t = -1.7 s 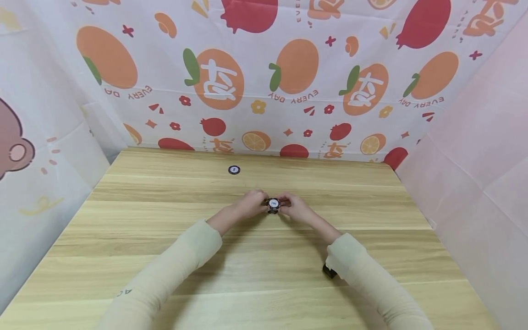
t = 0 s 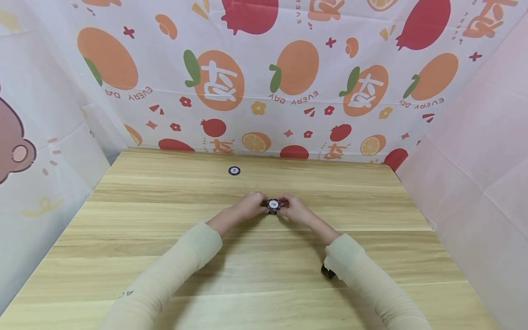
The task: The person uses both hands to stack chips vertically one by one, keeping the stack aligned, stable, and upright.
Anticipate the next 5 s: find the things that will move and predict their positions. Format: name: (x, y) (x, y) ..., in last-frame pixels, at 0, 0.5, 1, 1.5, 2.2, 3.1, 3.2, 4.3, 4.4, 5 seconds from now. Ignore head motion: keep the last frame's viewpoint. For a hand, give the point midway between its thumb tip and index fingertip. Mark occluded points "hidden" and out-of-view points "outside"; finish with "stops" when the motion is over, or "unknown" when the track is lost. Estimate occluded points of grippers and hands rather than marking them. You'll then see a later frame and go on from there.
purple poker chip: (234, 171) (234, 171) (234, 171) (234, 171) (234, 170) (238, 180) (238, 180) (246, 193) (248, 193) (259, 197)
left hand: (254, 208) (254, 208) (252, 209) (253, 209) (231, 178) (224, 182) (223, 182) (230, 196) (233, 196) (246, 200)

